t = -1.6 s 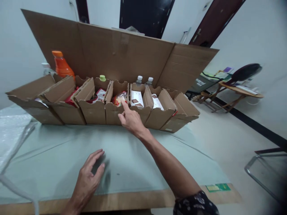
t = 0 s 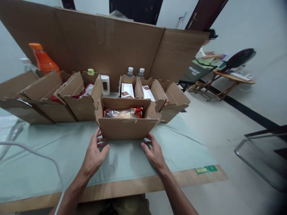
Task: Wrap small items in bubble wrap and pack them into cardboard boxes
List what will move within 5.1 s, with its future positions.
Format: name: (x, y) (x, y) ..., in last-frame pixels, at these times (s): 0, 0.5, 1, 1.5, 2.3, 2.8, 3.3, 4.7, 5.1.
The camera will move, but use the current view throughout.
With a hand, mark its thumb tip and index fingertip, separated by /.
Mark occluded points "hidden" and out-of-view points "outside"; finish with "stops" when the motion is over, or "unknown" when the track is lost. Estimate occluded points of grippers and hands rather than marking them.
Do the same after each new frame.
bubble wrap sheet: hidden hidden outside outside (113, 153) (117, 152) (113, 155) (90, 167) (87, 170)
left hand: (107, 142)/(98, 127) (76, 164)/(79, 152) (63, 165)/(67, 155) (59, 165)/(57, 152) (88, 157)/(82, 144) (99, 156)/(101, 152) (90, 152)/(89, 154) (82, 183)/(80, 169) (82, 190)/(79, 174)
right hand: (143, 143)/(144, 131) (129, 154)/(127, 152) outside outside (151, 160)/(151, 154) (145, 154)/(140, 151) (137, 156)/(131, 157) (107, 173)/(104, 160) (102, 180)/(94, 181)

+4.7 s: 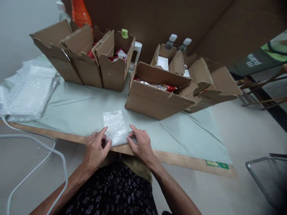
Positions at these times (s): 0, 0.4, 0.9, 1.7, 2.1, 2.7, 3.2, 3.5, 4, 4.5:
cardboard box with red rice cracker bag: (156, 94) (156, 94) (156, 94) (156, 94) (156, 94) (158, 93) (159, 94) (163, 89) (147, 105) (137, 112)
bubble wrap sheet: (115, 128) (113, 130) (113, 127) (113, 125) (120, 141) (227, 81) (170, 105) (181, 99) (166, 118) (153, 129)
left hand: (108, 138)/(108, 127) (109, 142)/(109, 130) (107, 132)/(107, 124) (105, 136)/(103, 131) (113, 136)/(114, 131) (142, 100)/(149, 90) (140, 104)/(146, 102) (138, 103)/(132, 77) (123, 116)/(118, 103) (117, 121)/(110, 105)
right hand: (129, 138)/(128, 127) (124, 141)/(117, 140) (120, 138)/(116, 134) (118, 124)/(119, 119) (126, 142)/(127, 132) (253, 81)/(253, 71) (172, 102)/(169, 107) (222, 101)/(214, 95) (164, 125)/(165, 118) (154, 142)/(161, 129)

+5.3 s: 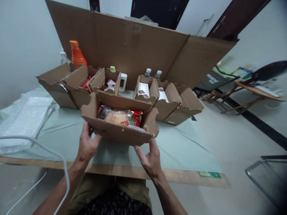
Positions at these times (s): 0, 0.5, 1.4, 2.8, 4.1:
cardboard box with red rice cracker bag: (120, 121) (126, 124) (128, 115) (125, 90) (125, 90)
bubble wrap sheet: (136, 128) (130, 127) (120, 125) hidden hidden
cardboard box with dark red snack pouch: (107, 84) (107, 84) (107, 84) (107, 84) (124, 139)
left hand: (102, 132)/(96, 123) (117, 141)/(109, 126) (117, 137)/(117, 126) (111, 130)/(112, 125) (88, 146)/(81, 130)
right hand: (136, 148)/(140, 136) (145, 145)/(145, 131) (136, 136)/(134, 134) (127, 128)/(123, 122) (162, 141)/(164, 130)

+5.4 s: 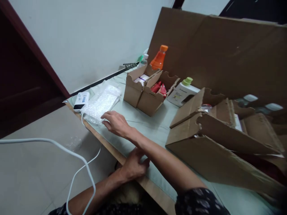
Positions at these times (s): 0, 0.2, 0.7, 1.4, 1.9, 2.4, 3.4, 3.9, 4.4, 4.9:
bubble wrap sheet: (101, 105) (102, 101) (100, 102) (181, 184) (172, 176) (175, 179) (160, 166) (149, 148) (152, 163) (155, 168)
left hand: (148, 160)/(153, 152) (150, 159)/(152, 152) (144, 152)/(145, 142) (155, 154)/(145, 148) (156, 161)/(156, 151) (151, 156)/(151, 148) (156, 198)/(163, 172) (144, 158)/(145, 141) (149, 184)/(152, 173) (151, 185)/(155, 175)
right hand: (103, 123)/(101, 120) (96, 117)/(98, 116) (112, 105)/(106, 106) outside (205, 201)/(196, 188) outside/(232, 209) (196, 210)/(177, 190) (168, 185)/(160, 172) (169, 184)/(163, 176) (164, 189)/(157, 179)

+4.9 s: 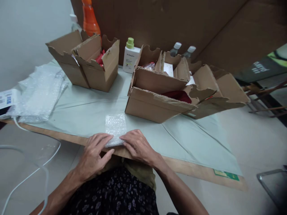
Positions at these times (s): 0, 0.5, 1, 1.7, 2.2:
bubble wrap sheet: (116, 131) (116, 130) (115, 135) (148, 139) (182, 100)
left hand: (110, 145)/(113, 136) (111, 136)/(113, 128) (108, 134)/(106, 124) (136, 138)/(144, 121) (137, 109)/(143, 107)
right hand: (123, 142)/(117, 139) (123, 140)/(119, 134) (121, 136)/(121, 130) (155, 147)/(157, 142) (191, 98)/(185, 98)

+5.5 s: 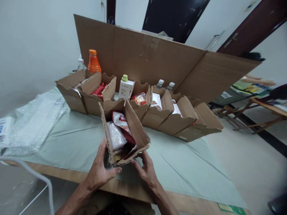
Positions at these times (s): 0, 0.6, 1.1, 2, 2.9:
cardboard box with dark red snack pouch: (122, 133) (120, 125) (113, 111) (119, 98) (119, 98)
bubble wrap sheet: (115, 136) (114, 129) (111, 110) (116, 96) hidden
left hand: (119, 165)/(109, 139) (111, 151)/(109, 133) (102, 128)/(102, 120) (116, 124)/(108, 112) (82, 148)/(84, 143)
right hand: (133, 159)/(133, 149) (128, 158)/(133, 141) (119, 144)/(124, 126) (120, 140)/(119, 129) (96, 101)/(95, 102)

